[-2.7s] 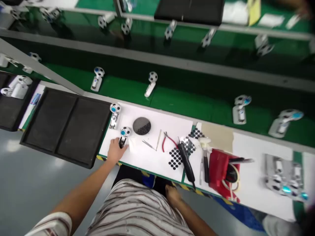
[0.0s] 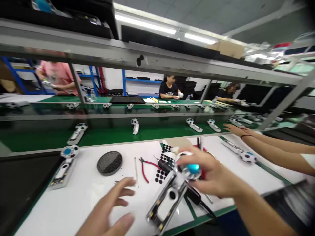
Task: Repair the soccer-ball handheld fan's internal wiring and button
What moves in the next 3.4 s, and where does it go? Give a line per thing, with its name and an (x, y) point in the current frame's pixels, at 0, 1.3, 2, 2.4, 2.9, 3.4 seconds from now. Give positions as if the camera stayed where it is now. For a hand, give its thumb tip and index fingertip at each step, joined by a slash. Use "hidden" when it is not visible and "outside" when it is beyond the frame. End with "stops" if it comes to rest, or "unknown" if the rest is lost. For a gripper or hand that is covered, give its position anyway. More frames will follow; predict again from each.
soccer-ball handheld fan: (172, 193) (122, 165) (119, 165) (119, 164) (121, 168) (106, 172)
small hammer with white padded head: (190, 168) (190, 168) (190, 168) (191, 169) (192, 169) (175, 173)
left hand: (134, 210)/(135, 182) (122, 167)/(124, 160) (120, 166)/(122, 160) (121, 168)/(121, 156) (120, 175)/(122, 160) (102, 194)/(106, 160)
right hand: (192, 178)/(180, 164) (135, 165)/(131, 165) (148, 156)/(146, 155) (168, 158)/(171, 158) (181, 162)/(185, 161) (167, 168)/(166, 158)

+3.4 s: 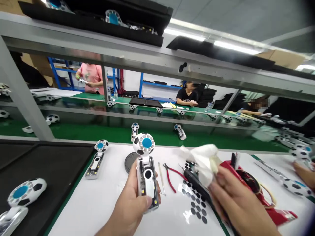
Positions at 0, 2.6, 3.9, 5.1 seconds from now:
soccer-ball handheld fan: (147, 174) (153, 208) (151, 206) (154, 206)
small hammer with white padded head: (217, 190) hidden (205, 209) (185, 201)
left hand: (156, 199)/(147, 162) outside/(146, 190) (155, 208)/(160, 196) (162, 214)/(163, 202)

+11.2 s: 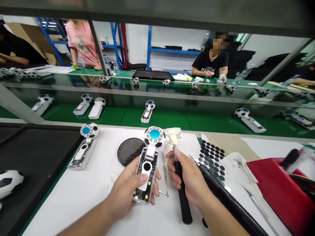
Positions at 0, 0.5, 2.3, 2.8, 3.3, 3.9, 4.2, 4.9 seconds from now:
soccer-ball handheld fan: (148, 167) (148, 166) (142, 169) (150, 167) (140, 169) (145, 173) stops
small hammer with white padded head: (179, 174) (176, 174) hidden hidden (211, 200) (173, 188) stops
left hand: (150, 173)/(155, 168) (151, 180)/(154, 168) (147, 196)/(146, 165) (150, 207)/(150, 155) (136, 203)/(147, 166) (147, 185)/(152, 173) (148, 183)/(153, 171) (148, 184)/(153, 169)
right hand: (176, 149)/(169, 157) (170, 153)/(166, 159) unknown

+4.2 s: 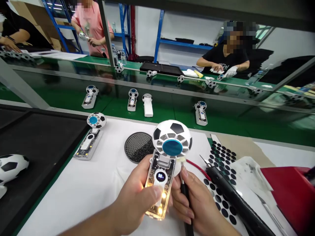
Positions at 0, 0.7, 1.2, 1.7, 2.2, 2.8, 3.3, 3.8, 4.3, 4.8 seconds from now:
soccer-ball handheld fan: (161, 174) (161, 174) (162, 174) (163, 172) (162, 172) (155, 166) (158, 169) (160, 172) (159, 166) (158, 166)
left hand: (167, 185)/(168, 171) (166, 185)/(168, 169) (168, 191)/(168, 170) (170, 201)/(168, 170) (168, 195)/(167, 168) (158, 175)/(162, 164) (162, 178)/(166, 166) (165, 185)/(167, 167) (164, 180)/(165, 166) (163, 180)/(164, 166)

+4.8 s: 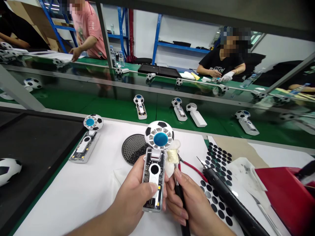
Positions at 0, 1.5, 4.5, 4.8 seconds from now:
soccer-ball handheld fan: (155, 168) (156, 168) (140, 106) (140, 106)
small hammer with white padded head: (179, 188) (178, 188) (167, 167) (167, 167)
left hand: (160, 183)/(161, 169) (164, 195)/(162, 171) (145, 170)/(144, 179) (156, 180)/(166, 191)

